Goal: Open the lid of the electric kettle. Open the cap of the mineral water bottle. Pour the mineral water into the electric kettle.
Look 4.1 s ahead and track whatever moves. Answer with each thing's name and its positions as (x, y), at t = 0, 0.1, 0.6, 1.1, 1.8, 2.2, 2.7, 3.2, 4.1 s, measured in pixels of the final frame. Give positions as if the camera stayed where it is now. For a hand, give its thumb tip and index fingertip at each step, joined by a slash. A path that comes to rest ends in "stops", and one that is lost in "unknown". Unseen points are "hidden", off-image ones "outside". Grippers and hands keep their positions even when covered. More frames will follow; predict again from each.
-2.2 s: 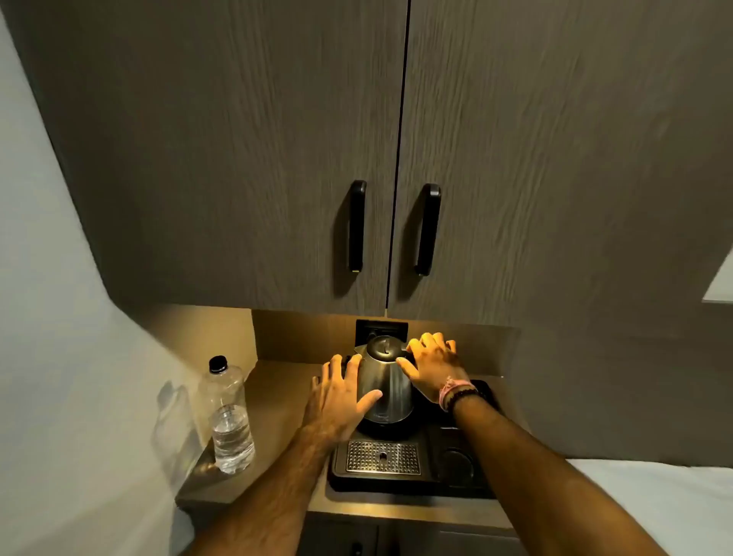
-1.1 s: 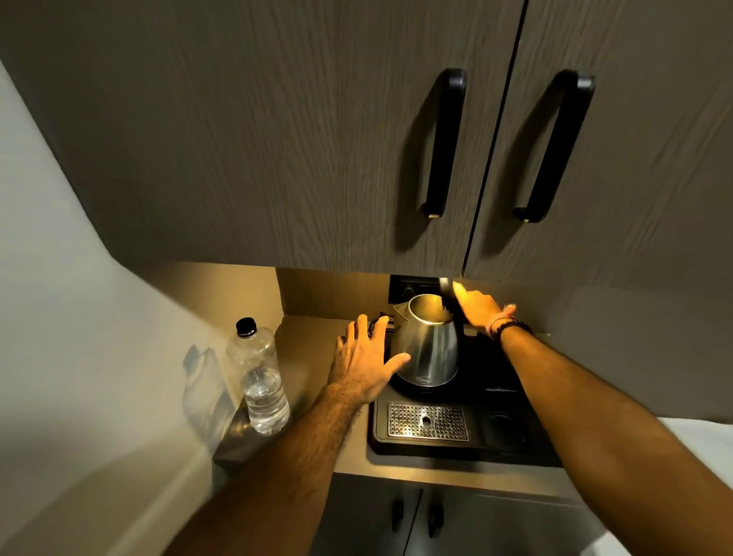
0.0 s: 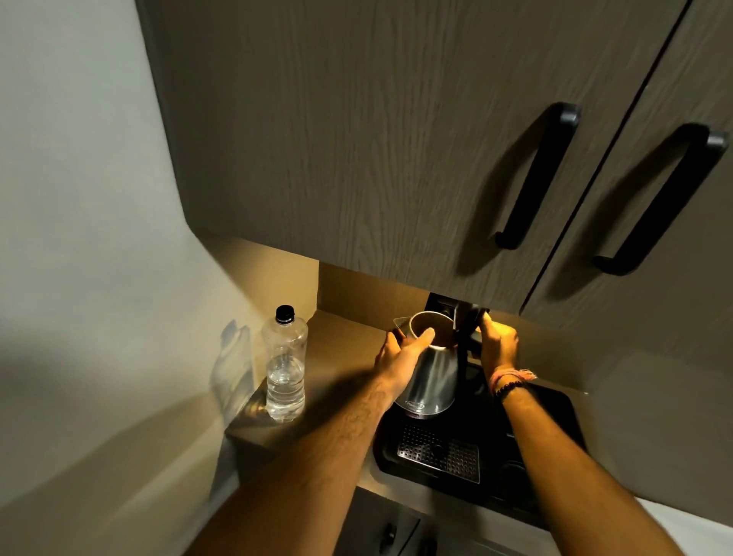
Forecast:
stainless steel electric kettle: (431, 367) (415, 368) (352, 369) (351, 376) (344, 376) stops
black bottle cap: (285, 313) (285, 313) (285, 313) (285, 313) (286, 313) (283, 310) (326, 364) (324, 438) (325, 438)
left hand: (430, 329)/(390, 330) (413, 330)/(374, 331) (352, 341)/(330, 336) (353, 352)/(316, 348) (289, 316)/(285, 306) (306, 310)/(284, 303) (335, 369)/(329, 352) (331, 443)/(324, 428) (320, 362)/(292, 324)
right hand: (480, 311)/(472, 339) (461, 308)/(454, 336) (381, 313)/(386, 343) (379, 319)/(375, 348) (381, 317)/(376, 340) (382, 318)/(377, 340) (380, 318)/(377, 339) (381, 318)/(380, 341) (380, 341)/(388, 313)

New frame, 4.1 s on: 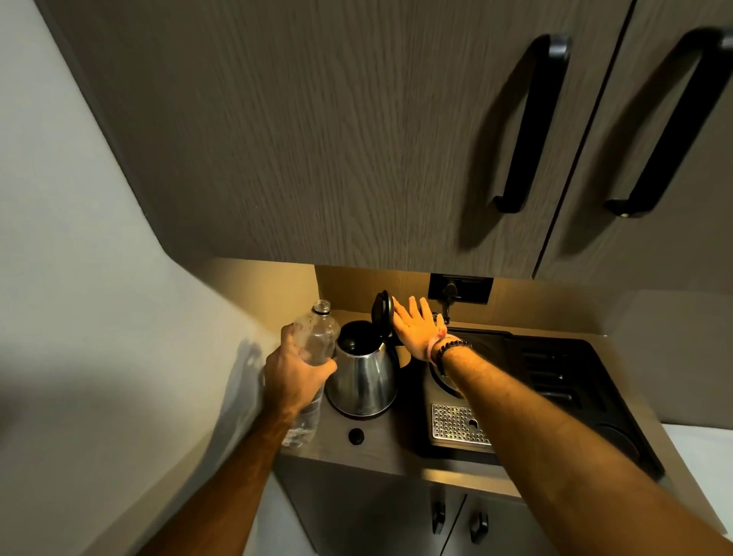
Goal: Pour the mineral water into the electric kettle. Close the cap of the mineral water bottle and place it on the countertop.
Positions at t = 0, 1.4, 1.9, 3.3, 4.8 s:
clear plastic water bottle: (309, 374) (299, 398) (295, 403) (295, 378) (296, 382)
black bottle cap: (356, 436) (356, 436) (356, 436) (359, 436) (283, 326)
left hand: (336, 363)/(300, 330) (332, 398)/(308, 359) (333, 400)/(309, 359) (367, 426)/(355, 419) (292, 332)/(279, 306)
right hand: (391, 328)/(394, 299) (399, 342)/(394, 298) (398, 344)/(394, 300) (385, 321)/(403, 301) (381, 321)/(402, 305)

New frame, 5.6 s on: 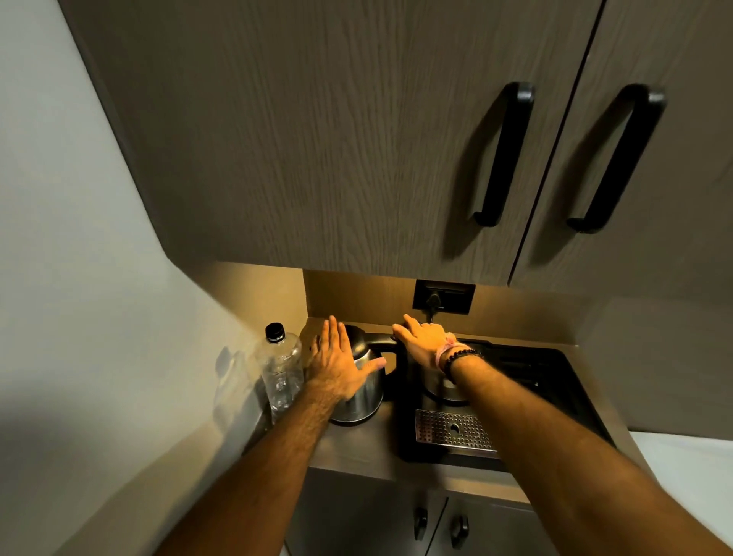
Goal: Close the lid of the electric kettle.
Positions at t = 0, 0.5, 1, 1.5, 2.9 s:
stainless steel electric kettle: (359, 379) (358, 378) (360, 371) (422, 340) (463, 351)
left hand: (383, 356)/(334, 321) (374, 341)/(319, 327) (347, 328)/(303, 335) (412, 301)/(372, 300) (456, 336)/(415, 305)
right hand: (397, 326)/(408, 316) (374, 353)/(382, 331) (379, 345)/(382, 333) (452, 319)/(451, 306) (507, 344)/(517, 316)

